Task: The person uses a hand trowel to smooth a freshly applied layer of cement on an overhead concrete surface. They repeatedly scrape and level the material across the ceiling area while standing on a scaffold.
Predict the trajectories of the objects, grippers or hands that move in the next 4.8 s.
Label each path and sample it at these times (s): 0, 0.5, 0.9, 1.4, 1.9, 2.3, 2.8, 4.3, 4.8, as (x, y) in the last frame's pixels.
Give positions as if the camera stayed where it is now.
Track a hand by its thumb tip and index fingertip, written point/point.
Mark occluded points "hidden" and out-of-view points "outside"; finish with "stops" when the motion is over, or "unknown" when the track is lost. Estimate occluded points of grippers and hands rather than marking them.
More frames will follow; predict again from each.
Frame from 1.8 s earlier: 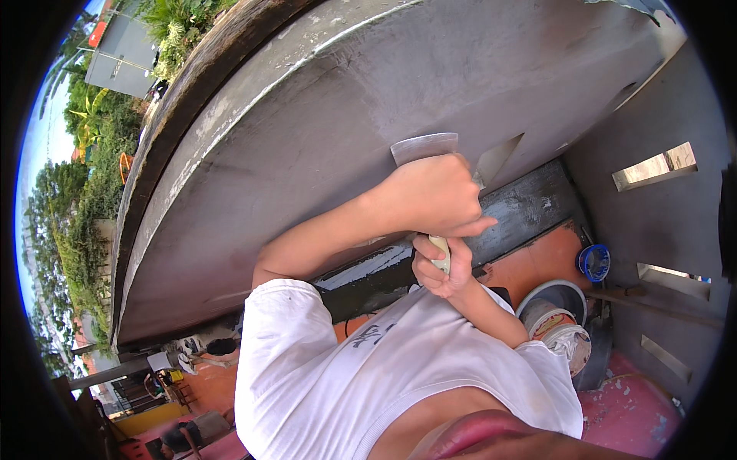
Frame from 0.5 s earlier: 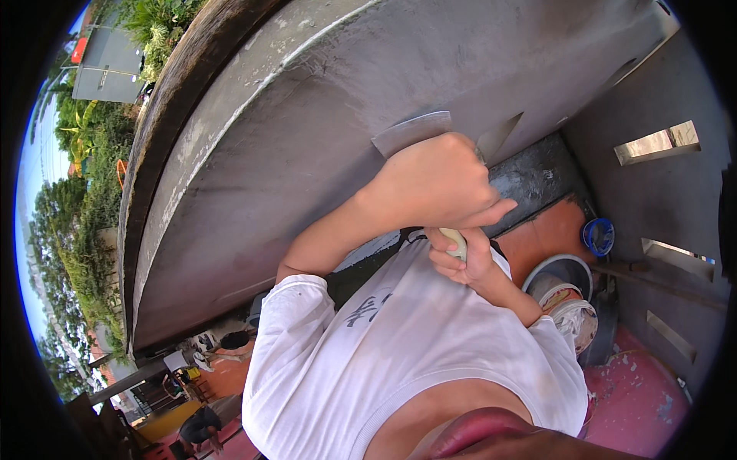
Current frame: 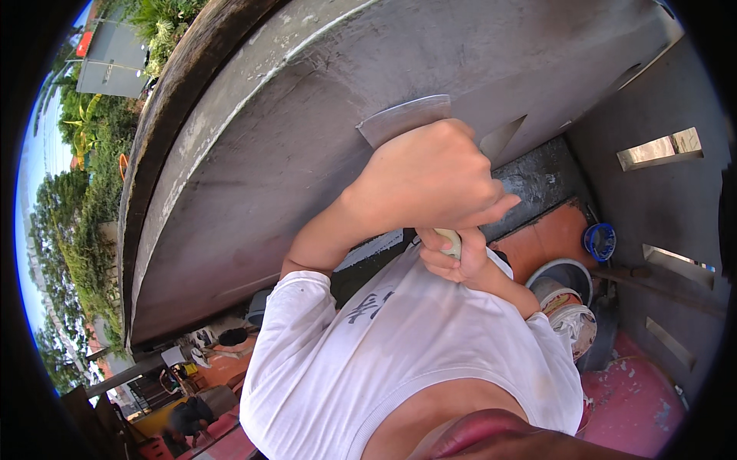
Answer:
metal putty knife with cream handle: (424, 164) (439, 174) (423, 165) (423, 167) (434, 162) (437, 169) (437, 175) (465, 179) (487, 200)
left hand: (499, 203)/(450, 192) (506, 208)/(464, 199) (503, 207)/(451, 194) (502, 203)/(451, 191) (513, 194)/(463, 185) (522, 202)/(462, 187) (527, 211)/(468, 195) (517, 188)/(486, 186) (495, 236)/(512, 218)
right hand: (446, 211)/(426, 223) (461, 213)/(432, 227) (449, 209)/(421, 232) (447, 209)/(418, 225) (461, 200)/(425, 213) (466, 209)/(432, 230) (469, 218)/(424, 239) (488, 200)/(468, 211) (509, 229)/(500, 216)

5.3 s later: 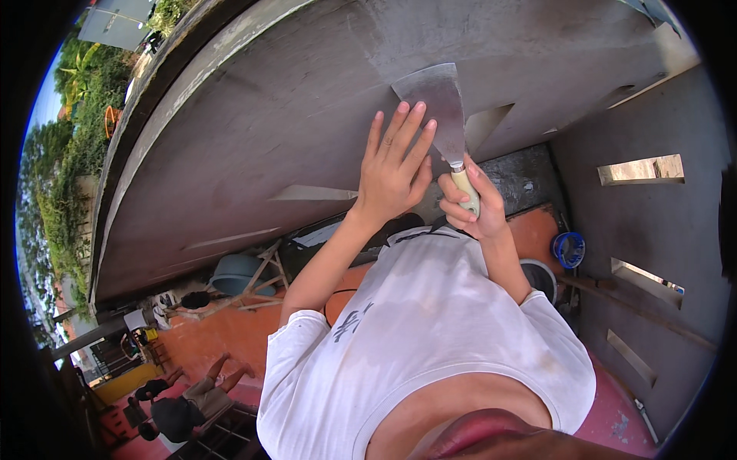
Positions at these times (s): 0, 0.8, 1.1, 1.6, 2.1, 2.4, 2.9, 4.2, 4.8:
metal putty knife with cream handle: (447, 132) (424, 127) (418, 124) (414, 118) (405, 111) (404, 104) (403, 93) (512, 200) (517, 202)
left hand: (425, 160)/(435, 124) (400, 136)/(417, 99) (394, 128)/(413, 93) (381, 126)/(402, 83) (378, 113)/(396, 76) (373, 109)/(395, 66) (364, 89)/(395, 50) (508, 250)/(510, 231) (455, 212)/(469, 199)
right hand: (474, 164)/(446, 154) (446, 160)/(413, 145) (441, 157)/(404, 144) (438, 155)/(398, 144) (433, 149)/(392, 141) (436, 143)/(391, 136) (431, 142)/(382, 130) (517, 224)/(518, 219) (520, 224)/(519, 217)

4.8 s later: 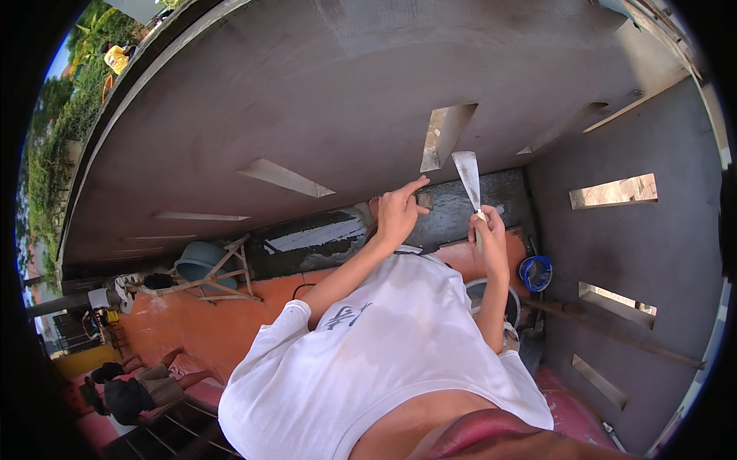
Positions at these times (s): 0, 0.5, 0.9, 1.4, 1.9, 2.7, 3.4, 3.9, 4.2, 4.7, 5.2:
metal putty knife with cream handle: (473, 195) (491, 190) (483, 208) (477, 217) (460, 203) (491, 165) (404, 126) (399, 135) (394, 140) (383, 115) (386, 88)
left hand: (409, 199)/(424, 189) (409, 187)/(410, 184) (447, 213)/(461, 234) (443, 220)/(451, 243) (436, 226)/(440, 230) (443, 291)/(467, 219) (390, 164)/(397, 173) (387, 176)/(389, 176) (379, 180)/(384, 174) (375, 162)/(388, 156) (379, 144)/(392, 145)
right hand: (474, 217)/(475, 212) (490, 209)/(480, 210) (492, 205)/(476, 205) (486, 212)/(470, 212) (464, 201)/(446, 210) (486, 167)/(461, 166) (462, 159)/(428, 184) (448, 163)/(445, 174) (448, 155)/(458, 162) (408, 111)/(395, 112) (366, 66)/(360, 95)

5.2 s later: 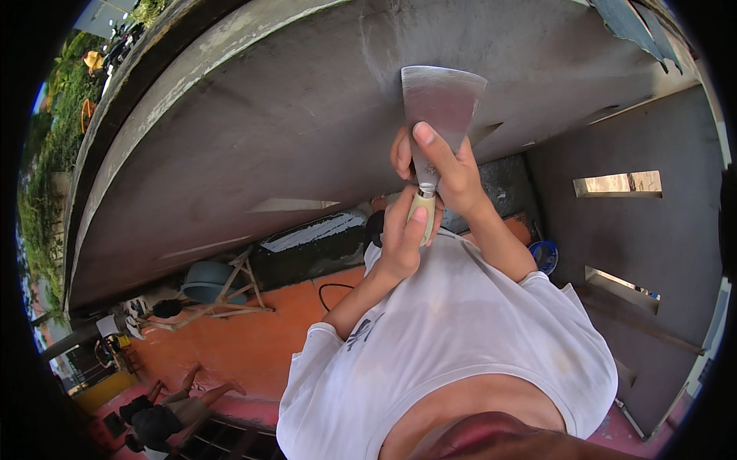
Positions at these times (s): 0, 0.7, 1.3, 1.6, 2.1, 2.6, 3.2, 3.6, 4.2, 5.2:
metal putty knife with cream handle: (434, 144) (433, 148) (437, 121) (441, 118) (441, 122) (440, 138) (440, 112) (433, 139) (422, 137) (436, 110)
left hand: (427, 210)/(434, 201) (415, 279)/(449, 226) (382, 269)/(452, 223) (380, 266)/(454, 230) (401, 260)/(462, 228) (443, 248)/(474, 224) (424, 229)/(455, 214) (428, 236)/(449, 225) (405, 234)/(431, 223) (399, 224)/(425, 218)
right hand: (419, 128)/(407, 159) (414, 129)/(411, 160) (411, 113)/(415, 154) (415, 106)/(418, 151) (417, 103)/(422, 153) (419, 119)/(427, 157) (418, 93)/(425, 141) (409, 127)/(417, 162) (401, 112)/(409, 159) (412, 88)/(418, 147)

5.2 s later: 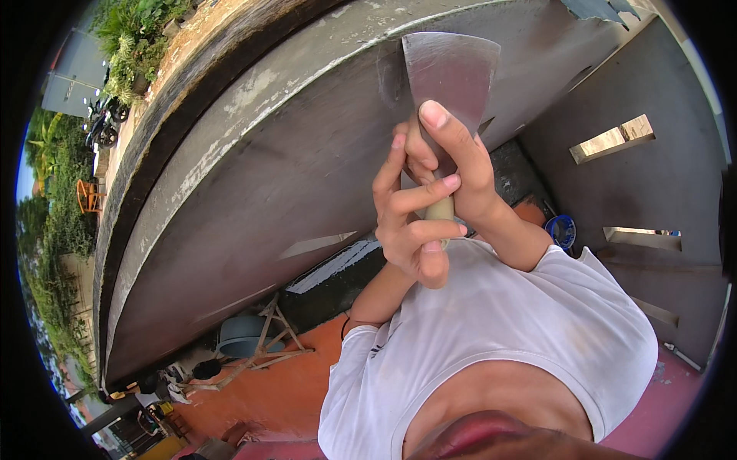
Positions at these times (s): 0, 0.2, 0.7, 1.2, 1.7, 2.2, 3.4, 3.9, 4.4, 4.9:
metal putty knife with cream handle: (446, 129) (445, 154) (453, 142) (454, 141) (449, 158) (453, 137) (450, 142) (456, 139) (450, 139) (447, 143)
left hand: (437, 238)/(458, 226) (447, 238)/(459, 227) (447, 237)/(466, 226) (450, 248)/(462, 235) (447, 253)/(459, 245) (446, 253)/(459, 242) (447, 252)/(466, 243) (464, 248)/(479, 236) (456, 253)/(476, 246) (428, 255)/(455, 251)
right hand: (424, 116)/(440, 166) (425, 136)/(439, 176) (431, 126)/(443, 168) (434, 123)/(442, 168) (429, 133)/(441, 176) (432, 122)/(441, 168) (433, 117)/(451, 173) (441, 119)/(460, 167) (434, 117)/(454, 170) (427, 116)/(440, 164)

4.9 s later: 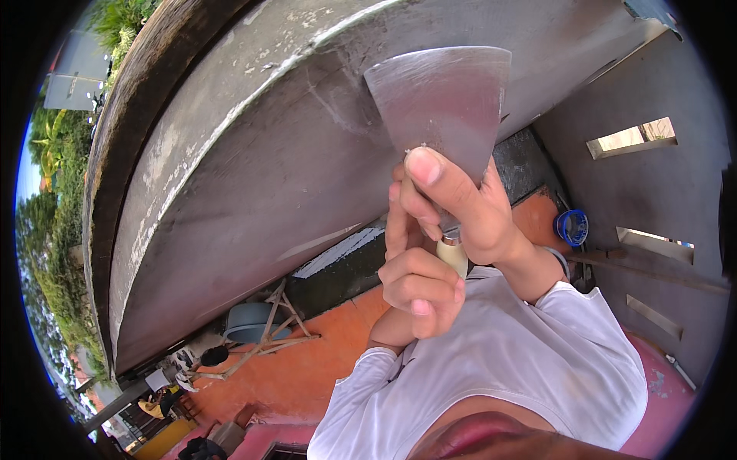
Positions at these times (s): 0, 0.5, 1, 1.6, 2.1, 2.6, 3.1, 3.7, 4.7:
metal putty knife with cream handle: (447, 170) (447, 165) (451, 168) (459, 162) (458, 166) (447, 164) (443, 160) (539, 254) (528, 241)
left hand: (417, 300)/(450, 291) (415, 310)/(453, 296) (411, 322)/(458, 300) (411, 314)/(457, 290) (406, 316)/(451, 292) (390, 319)/(440, 295) (394, 313)/(443, 295) (485, 266)/(484, 263) (526, 277)/(524, 264)
right hand: (415, 147)/(432, 208) (414, 157)/(432, 208) (422, 154)/(445, 210) (435, 140)/(449, 206) (437, 141)/(441, 195) (419, 145)/(432, 206) (410, 151)/(429, 210) (534, 252)/(538, 261) (548, 227)/(528, 213)

